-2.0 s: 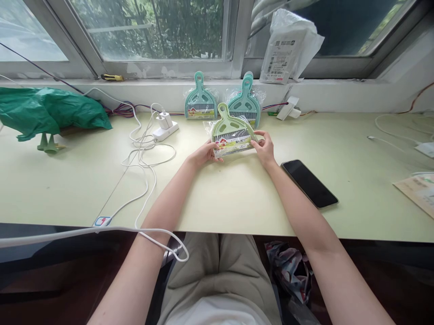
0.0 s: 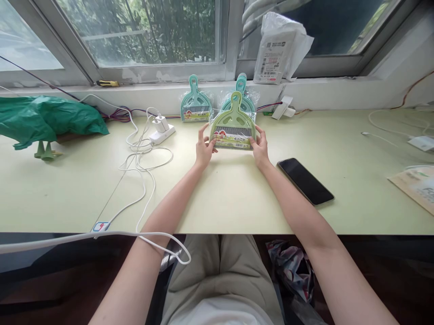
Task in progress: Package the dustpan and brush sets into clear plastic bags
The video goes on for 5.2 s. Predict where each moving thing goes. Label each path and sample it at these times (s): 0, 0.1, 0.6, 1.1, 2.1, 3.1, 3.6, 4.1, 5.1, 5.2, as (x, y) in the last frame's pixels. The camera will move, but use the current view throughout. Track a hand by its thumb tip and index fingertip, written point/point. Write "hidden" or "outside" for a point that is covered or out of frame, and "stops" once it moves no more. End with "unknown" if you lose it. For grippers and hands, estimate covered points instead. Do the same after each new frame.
green dustpan and brush set in clear bag: (233, 127) (232, 127) (228, 133) (229, 133) (230, 134) (226, 132) (221, 133) (221, 133) (194, 111) (194, 110)
left hand: (216, 139)/(209, 126) (215, 139)/(205, 125) (215, 143)/(210, 139) (217, 144)/(215, 138) (220, 148)/(214, 139) (209, 146)/(211, 138) (205, 146)/(207, 139) (201, 144)/(206, 137) (183, 142)/(183, 137) (187, 143)/(187, 139)
right hand: (250, 136)/(254, 125) (250, 135)/(253, 125) (238, 144)/(248, 127) (242, 141)/(247, 129) (242, 144)/(246, 134) (241, 145)/(243, 134) (238, 149)/(239, 133) (239, 148)/(240, 134) (210, 124)/(209, 115) (210, 122)/(210, 113)

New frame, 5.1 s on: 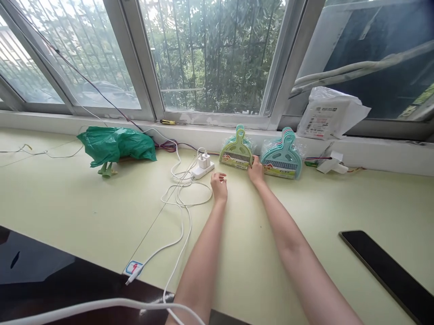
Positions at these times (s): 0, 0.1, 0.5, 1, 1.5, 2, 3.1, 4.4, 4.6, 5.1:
light blue dustpan: hidden hidden hidden hidden hidden hidden (280, 161) (277, 170) (270, 180) (267, 192)
light blue hand brush: hidden hidden hidden hidden hidden hidden (281, 160) (278, 168) (271, 178) (267, 189)
clear plastic bag: hidden hidden hidden hidden hidden hidden (280, 163) (276, 171) (270, 181) (267, 192)
colorful paper label: hidden hidden hidden hidden hidden hidden (278, 171) (271, 180) (266, 191) (265, 201)
left hand: (225, 180)/(226, 175) (228, 182)/(229, 178) (231, 185)/(234, 180) (231, 185)/(234, 180) (231, 186)/(234, 180) (232, 185)/(234, 180) (233, 186)/(236, 180) (236, 185)/(236, 181) (241, 182)/(241, 179) (254, 187)/(256, 188)
right hand: (251, 166)/(251, 157) (251, 164)/(251, 155) (253, 159)/(251, 152) (250, 160)/(251, 149) (232, 172)/(233, 175) (235, 169)/(231, 163) (242, 166)/(237, 168) (287, 187)/(287, 184) (286, 197)/(283, 192) (287, 203)/(286, 189)

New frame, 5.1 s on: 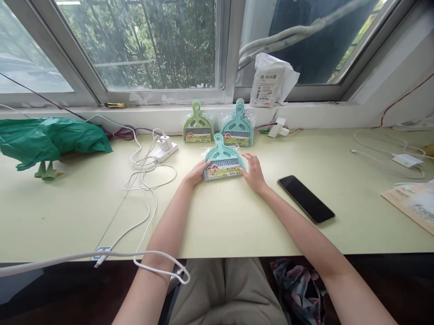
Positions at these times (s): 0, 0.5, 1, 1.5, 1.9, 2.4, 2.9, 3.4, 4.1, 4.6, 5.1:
light blue dustpan: (223, 162) (222, 158) (230, 159) (234, 162) (235, 163) (247, 159) (244, 158) (232, 162) (239, 171) (242, 181) (229, 178)
light blue hand brush: (222, 160) (221, 155) (228, 157) (232, 160) (232, 161) (243, 156) (241, 155) (230, 161) (237, 170) (244, 174) (267, 161)
clear plastic bag: (223, 162) (223, 159) (228, 164) (224, 168) (216, 169) (188, 149) (192, 153) stops
colorful paper label: (223, 171) (225, 166) (240, 171) (246, 169) (248, 170) (258, 167) (256, 167) (268, 161) (291, 171) stops
left hand: (213, 161)/(215, 161) (213, 160)/(214, 157) (223, 178)/(226, 169) (217, 158)/(223, 162) (215, 160)/(217, 161) (180, 161)/(175, 153) (213, 155)/(220, 159) (218, 160)/(223, 164) (230, 165)/(230, 170) (237, 170)/(236, 176) (215, 167)/(214, 171)
right hand: (240, 168)/(239, 157) (233, 174)/(234, 178) (242, 165)/(241, 161) (244, 164)/(250, 159) (244, 164)/(249, 159) (254, 161)/(261, 159) (253, 161)/(258, 158) (273, 155)/(264, 160) (250, 161)/(245, 161) (246, 164)/(245, 169) (268, 154)/(264, 159)

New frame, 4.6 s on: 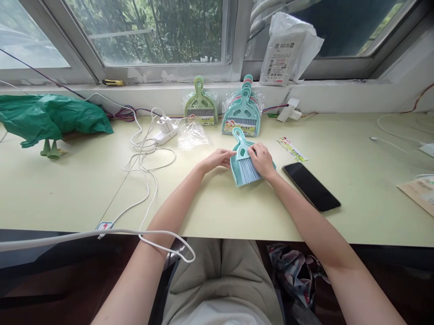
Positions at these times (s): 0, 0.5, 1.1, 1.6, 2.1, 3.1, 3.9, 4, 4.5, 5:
light blue dustpan: (243, 166) (230, 162) (227, 159) stops
light blue hand brush: (246, 160) (273, 147) (265, 163) (262, 157) stops
left hand: (239, 153)/(237, 161) (216, 151)/(214, 155) (205, 147)/(210, 145) (202, 149)/(208, 145) (204, 148)/(208, 144) (203, 151)/(210, 151) stops
right hand: (249, 149)/(248, 154) (274, 138)/(269, 144) (268, 149)/(265, 150) (314, 137)/(306, 134) (299, 138)/(291, 137) (244, 135)/(240, 135) (244, 131)/(244, 125) (243, 131)/(244, 126) (246, 131)/(244, 131) (255, 146)/(256, 144)

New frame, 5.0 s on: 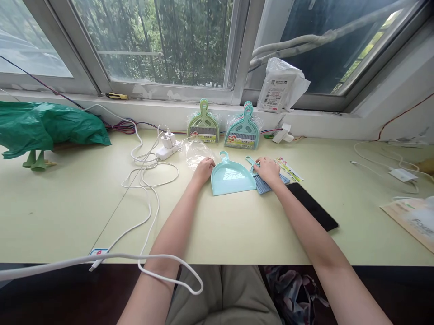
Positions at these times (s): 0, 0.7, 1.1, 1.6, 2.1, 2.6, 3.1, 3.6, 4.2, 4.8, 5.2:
light blue dustpan: (231, 177) (231, 177) (231, 177) (231, 177) (231, 177) (231, 177) (231, 177) (237, 184) (256, 183) stops
light blue hand brush: (263, 178) (263, 178) (263, 178) (263, 178) (263, 177) (267, 180) (272, 170) (252, 190) (261, 184) stops
left hand: (208, 166)/(215, 169) (207, 167)/(215, 169) (208, 167)/(215, 169) (207, 167)/(215, 169) (209, 166)/(216, 169) (210, 168)/(216, 170) (212, 168)/(217, 171) (220, 171)/(224, 175) (232, 176)/(238, 175) stops
right hand: (256, 165)/(256, 163) (237, 148)/(237, 146) (243, 143)/(241, 138) (249, 143)/(245, 138) (256, 169)/(257, 168) (257, 172)/(257, 169) (266, 157)/(269, 156) (245, 176)/(246, 176) (244, 176)/(242, 173) stops

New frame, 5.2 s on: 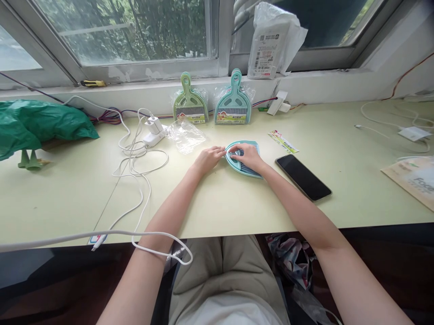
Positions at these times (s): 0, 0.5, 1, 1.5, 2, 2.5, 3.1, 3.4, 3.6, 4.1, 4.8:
light blue dustpan: (243, 159) (243, 159) (242, 159) (241, 159) (237, 157) (228, 146) (227, 146) (227, 146) (227, 146) (228, 146) (233, 151)
light blue hand brush: (243, 160) (243, 160) (242, 160) (236, 158) (233, 156) (226, 146) (225, 146) (225, 146) (225, 146) (226, 146) (227, 150)
colorful paper label: (283, 142) (283, 142) (283, 142) (283, 142) (283, 142) (280, 139) (260, 146) (260, 146) (260, 146) (260, 146) (229, 161)
left hand: (219, 156)/(227, 154) (218, 156)/(226, 155) (219, 155)/(227, 153) (219, 140)/(227, 144) (224, 152)/(226, 144) (219, 147)/(215, 136) (218, 148)/(214, 137) (218, 148)/(214, 137) (218, 148)/(214, 138) (219, 149)/(215, 138) (224, 154)/(222, 143)
right hand: (231, 156)/(229, 153) (231, 155)/(228, 153) (231, 155)/(228, 153) (233, 146)/(235, 142) (240, 145)/(236, 143) (274, 145)/(274, 140) (252, 149)/(252, 144) (253, 150)/(252, 145) (253, 150)/(254, 142) (262, 142)/(261, 142) (228, 154)/(226, 155)

